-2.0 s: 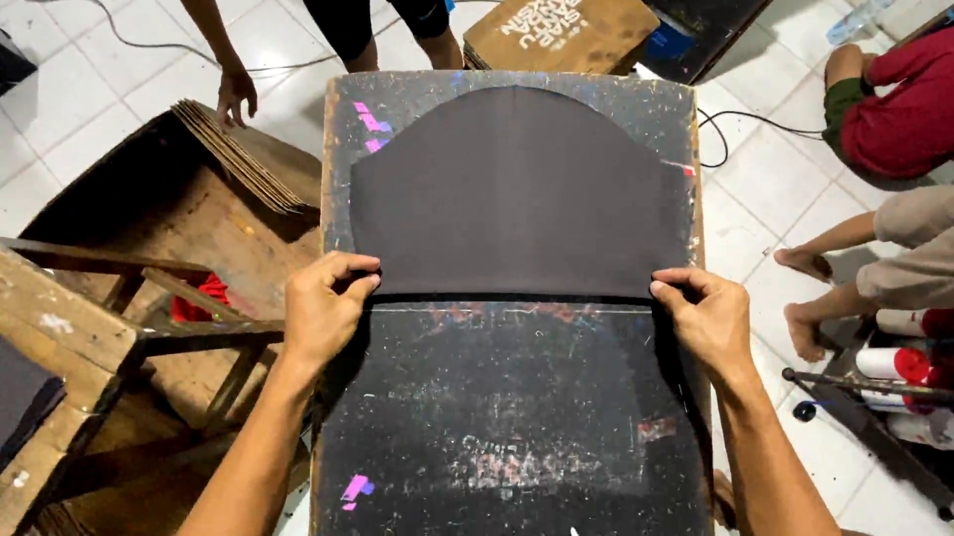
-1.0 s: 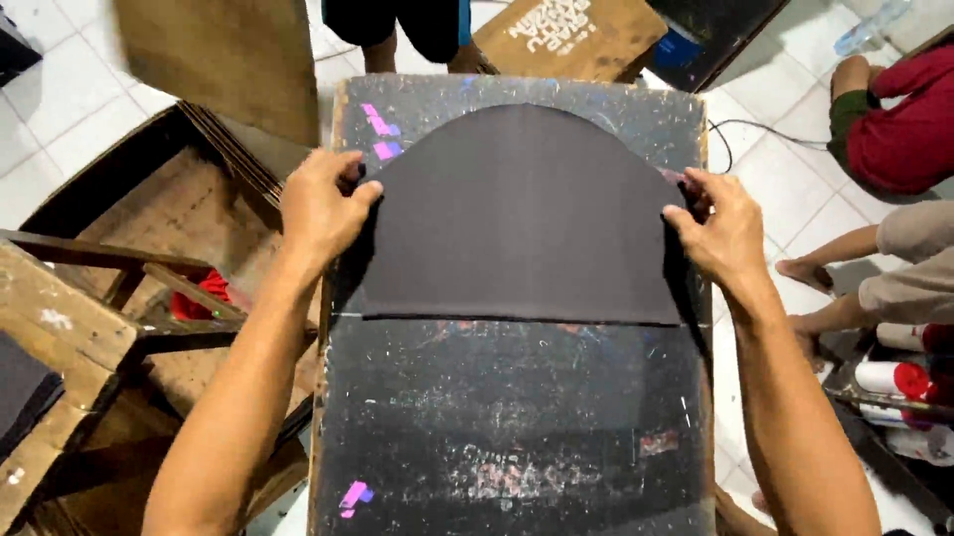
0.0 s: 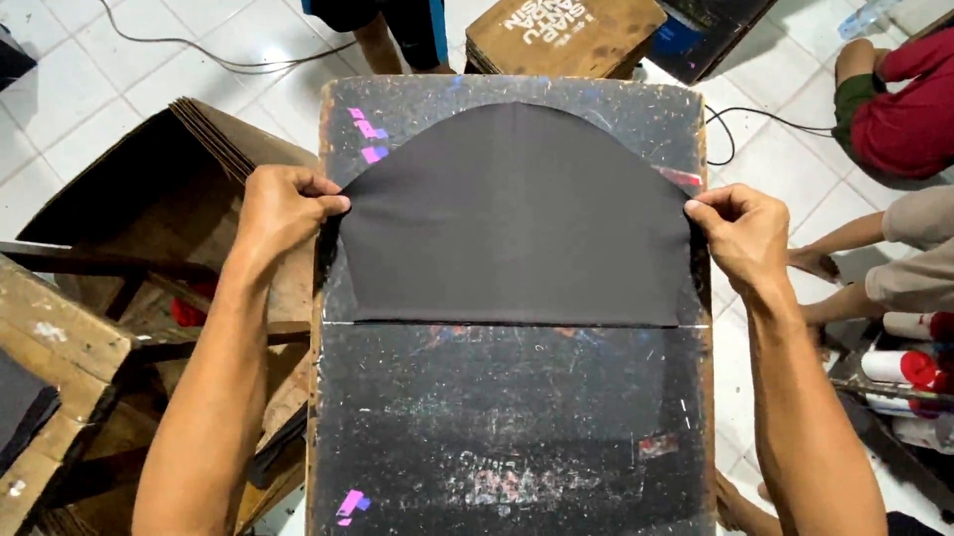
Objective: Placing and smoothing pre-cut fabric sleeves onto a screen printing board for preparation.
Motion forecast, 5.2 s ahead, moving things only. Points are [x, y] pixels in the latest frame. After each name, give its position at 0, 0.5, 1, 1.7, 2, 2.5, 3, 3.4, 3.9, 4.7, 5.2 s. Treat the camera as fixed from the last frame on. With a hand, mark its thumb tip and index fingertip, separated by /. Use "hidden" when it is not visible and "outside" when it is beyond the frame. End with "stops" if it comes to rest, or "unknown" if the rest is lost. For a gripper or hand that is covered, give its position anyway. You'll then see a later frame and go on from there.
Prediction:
left hand: [349, 202]/[339, 202] [485, 354]/[458, 279] [463, 273]/[441, 226] [353, 205]/[343, 193] [345, 205]/[334, 170] [339, 197]/[333, 178] [337, 199]/[332, 176] [333, 197]/[326, 175] [327, 198]/[320, 176] [459, 341]/[445, 276] [363, 322]/[366, 314]
right hand: [691, 205]/[694, 208] [583, 319]/[591, 265] [512, 377]/[515, 324] [350, 318]/[349, 314] [352, 318]/[348, 318] [349, 314]/[346, 313] [356, 310]/[344, 307] [358, 313]/[344, 312] [355, 313]/[344, 318] [631, 348]/[656, 300] [473, 333]/[468, 310]

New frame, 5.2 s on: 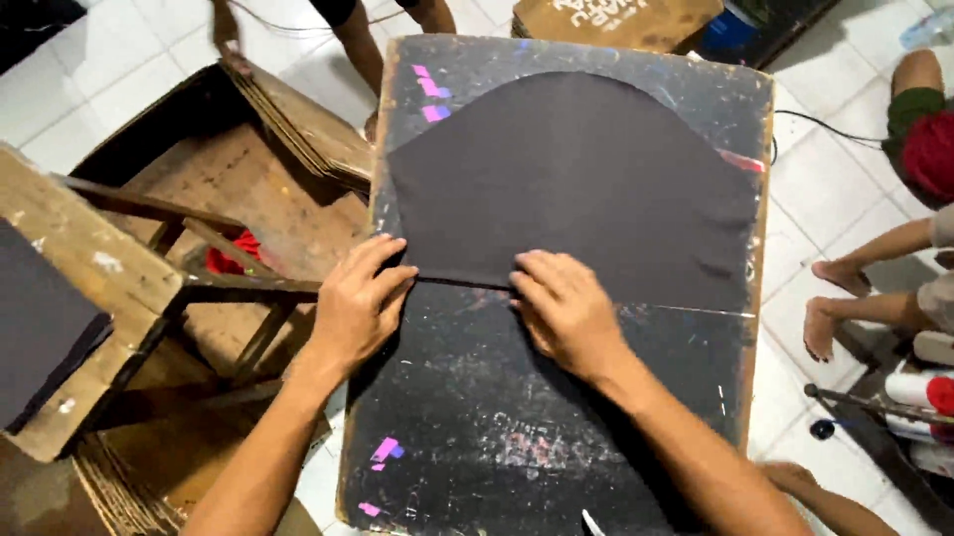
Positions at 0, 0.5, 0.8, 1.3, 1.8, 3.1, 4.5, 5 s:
left hand: [412, 279]/[416, 271] [445, 269]/[435, 259] [587, 243]/[561, 168] [595, 236]/[534, 166] [530, 233]/[480, 181] [620, 221]/[591, 159] [462, 289]/[420, 250] [40, 398]/[29, 385]
right hand: [518, 300]/[517, 276] [479, 298]/[485, 289] [493, 368]/[486, 336] [630, 265]/[640, 207] [555, 280]/[568, 217] [612, 247]/[635, 181] [686, 270]/[725, 223] [407, 391]/[397, 342]

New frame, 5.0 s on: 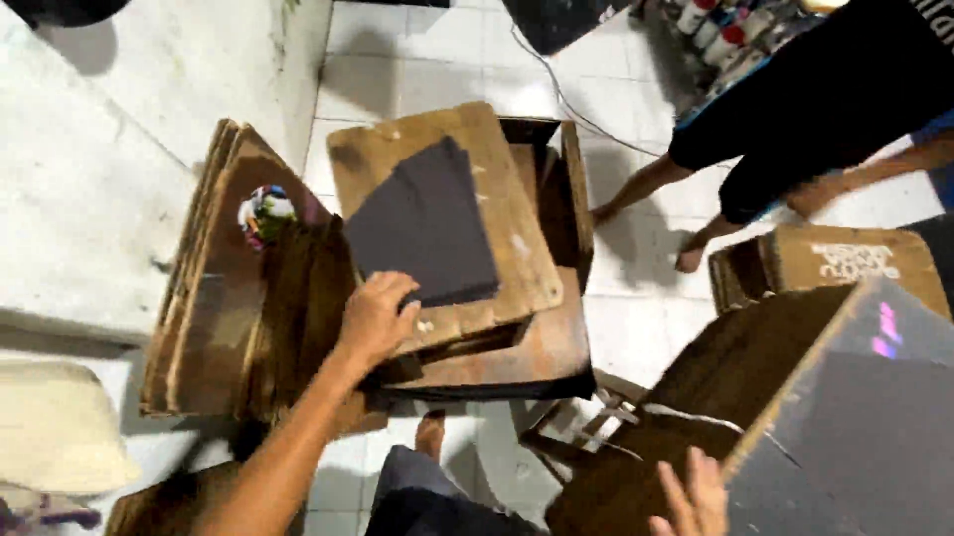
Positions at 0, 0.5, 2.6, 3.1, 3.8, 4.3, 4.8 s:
dark gray fabric sleeve: [425, 231] [430, 234] [296, 245] [430, 448] outside outside outside
left hand: [421, 308]/[422, 293] [392, 305]/[395, 305] unknown
right hand: [656, 518]/[672, 469] [551, 418]/[553, 379] [487, 329]/[488, 316] outside outside outside outside

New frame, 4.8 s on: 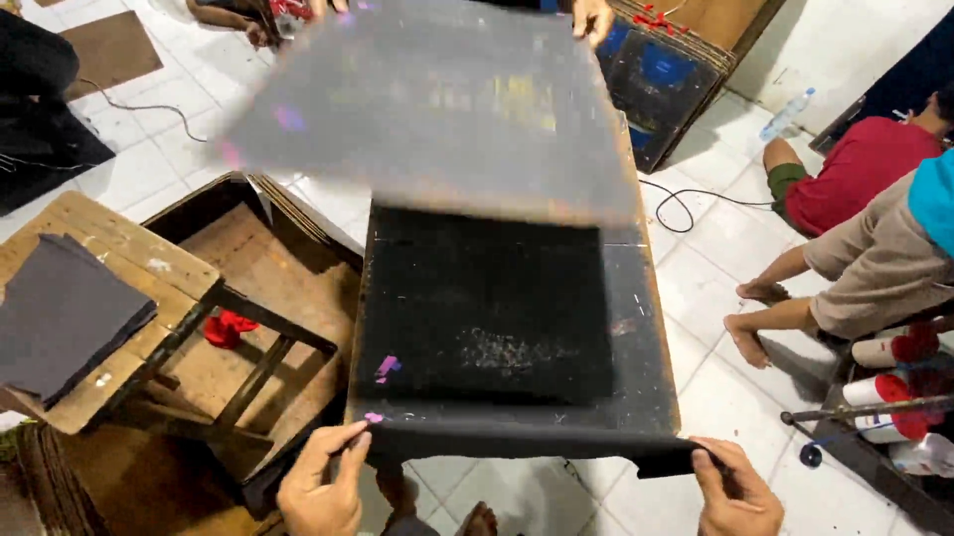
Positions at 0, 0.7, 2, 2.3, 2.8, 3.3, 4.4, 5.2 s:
dark gray fabric sleeve: [522, 444] [516, 456] [539, 248] [533, 146] [508, 76] [506, 134] [501, 128] [507, 164]
left hand: [363, 433]/[368, 429] [320, 438]/[322, 421] [360, 227]/[360, 215] [394, 70]/[389, 67] [412, 86]/[409, 88] [415, 169]/[417, 154] [407, 165]/[413, 150] [408, 224]/[414, 209]
right hand: [697, 448]/[696, 441] [738, 467]/[727, 443] [732, 242]/[728, 238] [670, 88]/[670, 88] [619, 92]/[620, 99] [598, 176]/[601, 159] [594, 165]/[596, 147] [610, 224]/[610, 206]

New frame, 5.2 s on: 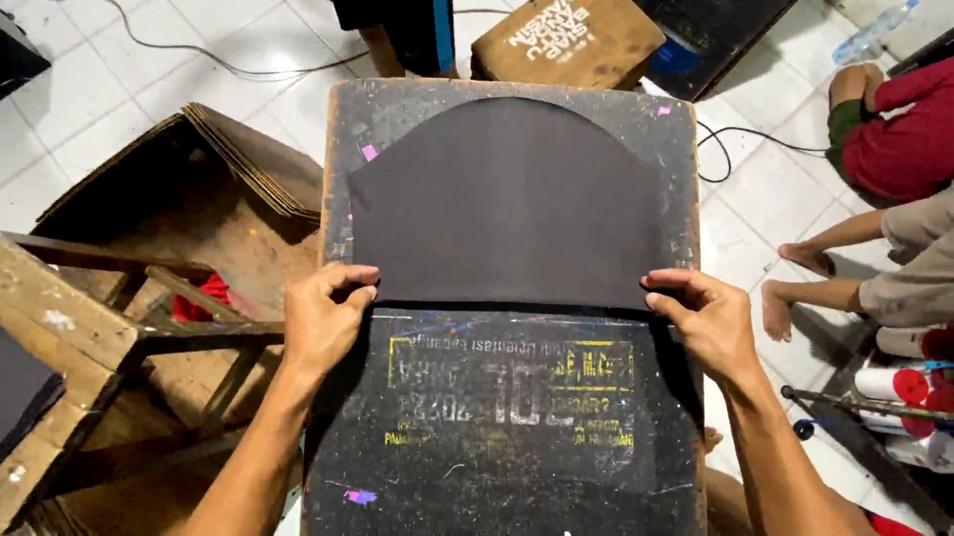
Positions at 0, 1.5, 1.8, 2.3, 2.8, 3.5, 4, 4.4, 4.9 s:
left hand: [370, 292]/[377, 273] [373, 199]/[357, 191] [364, 204]/[353, 197] [355, 210]/[344, 204] [355, 193]/[335, 209] [380, 232]/[363, 212] [432, 375]/[380, 305] [523, 382]/[498, 301] [589, 369]/[578, 303]
right hand: [648, 299]/[651, 271] [648, 209]/[659, 186] [647, 197]/[659, 181] [673, 214]/[676, 205] [680, 206]/[694, 219] [666, 230]/[680, 213] [521, 388]/[517, 314] [634, 364]/[641, 314] [651, 326]/[653, 324]

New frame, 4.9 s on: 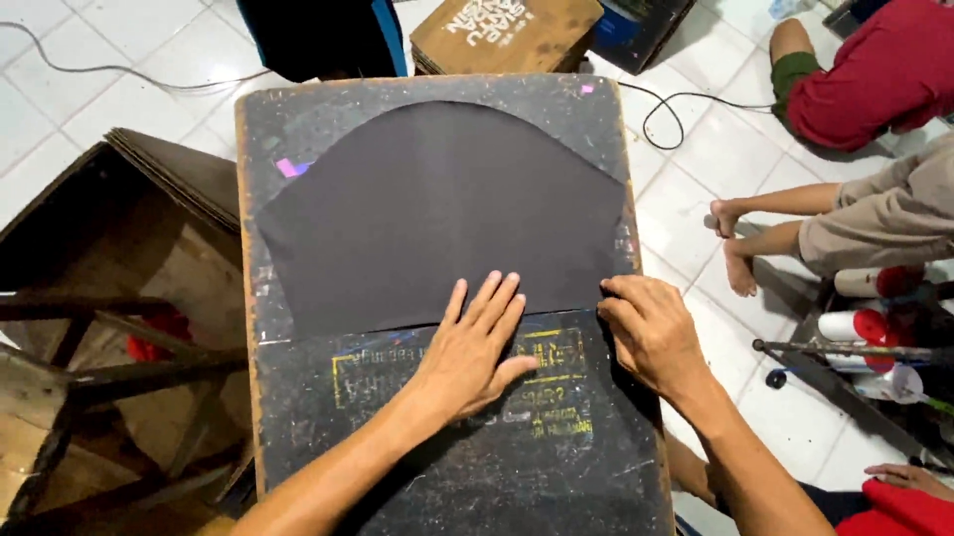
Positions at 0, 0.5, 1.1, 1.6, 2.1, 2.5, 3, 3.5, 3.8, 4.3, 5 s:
left hand: [539, 364]/[523, 298] [480, 318]/[424, 255] [469, 299]/[419, 239] [392, 249]/[321, 204] [518, 273]/[464, 209] [537, 317]/[493, 226] [591, 301]/[564, 212] [586, 331]/[547, 253] [568, 363]/[532, 270] [376, 282]/[308, 238] outside
right hand: [599, 311]/[600, 309] [587, 279]/[597, 224] [475, 289]/[457, 232] [448, 340]/[428, 268] [528, 286]/[536, 219] [573, 311]/[552, 268] [581, 314]/[587, 238] [503, 252]/[490, 200] [408, 173]/[397, 114] [401, 354]/[383, 283] [348, 518]/[317, 473]

